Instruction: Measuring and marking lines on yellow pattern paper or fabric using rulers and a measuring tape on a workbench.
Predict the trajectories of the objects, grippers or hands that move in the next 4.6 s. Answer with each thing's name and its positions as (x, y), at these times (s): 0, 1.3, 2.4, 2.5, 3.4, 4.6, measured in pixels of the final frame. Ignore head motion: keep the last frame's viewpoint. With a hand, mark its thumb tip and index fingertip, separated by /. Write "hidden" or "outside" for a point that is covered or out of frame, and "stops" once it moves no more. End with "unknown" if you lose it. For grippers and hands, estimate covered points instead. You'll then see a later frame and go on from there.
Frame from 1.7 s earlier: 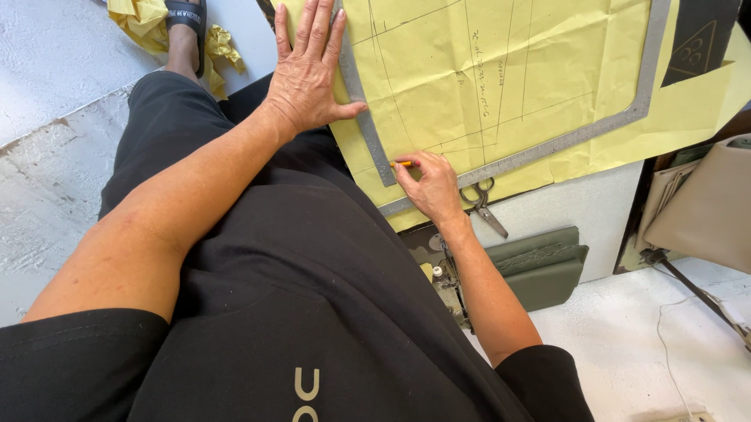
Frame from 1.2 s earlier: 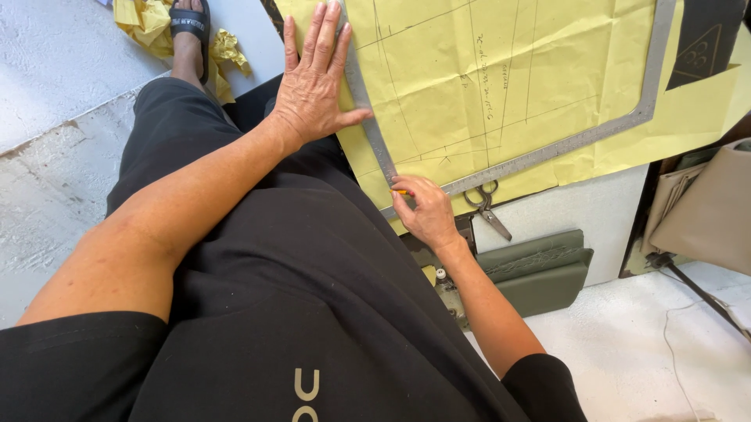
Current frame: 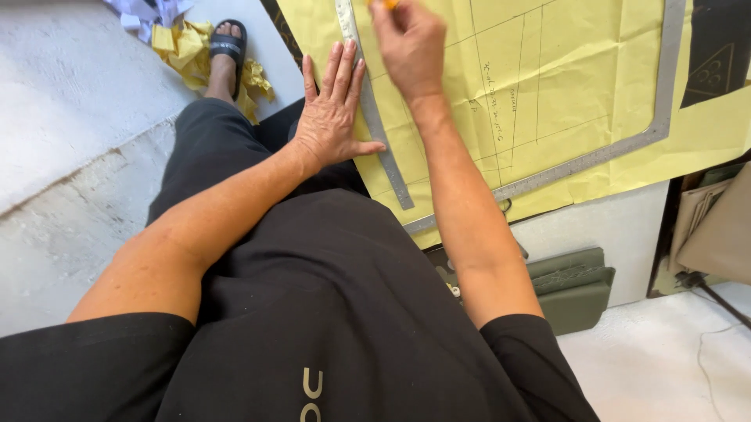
long flexible metal ruler: (349, 29) hidden outside outside outside (357, 43)
short orange pencil: (388, 4) outside (120, 195) (93, 218) (245, 223) (436, 174)
left hand: (388, 149)/(363, 58) outside outside outside (254, 62)/outside (388, 139)/(361, 65)
right hand: (373, 2)/(380, 34) outside (108, 177)/(71, 224) (51, 195)/(25, 249) (237, 199)/(231, 191) (434, 171)/(425, 167)

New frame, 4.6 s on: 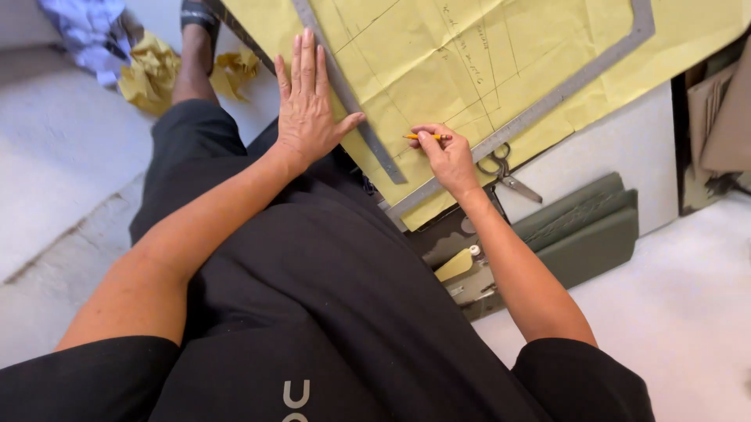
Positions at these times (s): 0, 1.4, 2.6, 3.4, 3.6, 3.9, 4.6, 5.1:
long flexible metal ruler: (310, 23) outside outside outside outside (326, 20) (324, 31) (327, 33)
short orange pencil: (425, 137) (423, 155) (365, 234) (369, 204) (392, 166) (434, 142) (448, 150) (424, 152)
left hand: (367, 115)/(320, 45) outside outside outside outside (315, 2)/outside (382, 112)/(331, 29) (377, 114)/(331, 30)
right hand: (421, 133)/(412, 133) (413, 155)/(401, 173) (352, 226)/(353, 261) (356, 197)/(361, 234) (378, 168)/(377, 188) (418, 139)/(418, 137) (446, 133)/(433, 145) (421, 153)/(417, 153)

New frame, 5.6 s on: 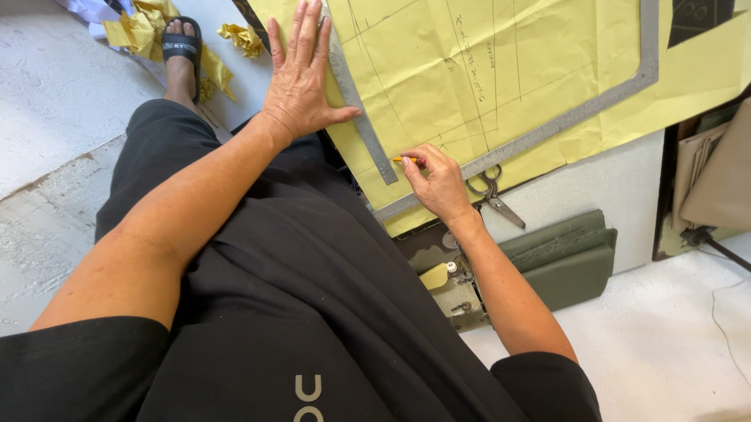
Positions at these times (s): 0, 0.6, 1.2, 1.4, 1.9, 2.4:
long flexible metal ruler: (326, 19) (325, 27) (321, 19) (315, 8) outside (517, 108)
left hand: (367, 111)/(329, 17) (364, 112)/(325, 20) (363, 117)/(327, 22) (362, 112)/(326, 16) (310, 30)/(328, 4) (378, 26)/outside
right hand: (403, 160)/(400, 158) (399, 158)/(397, 160) (386, 146)/(390, 157) (331, 8)/(339, 40) (352, 160)/(364, 151) (375, 189)/(379, 193)

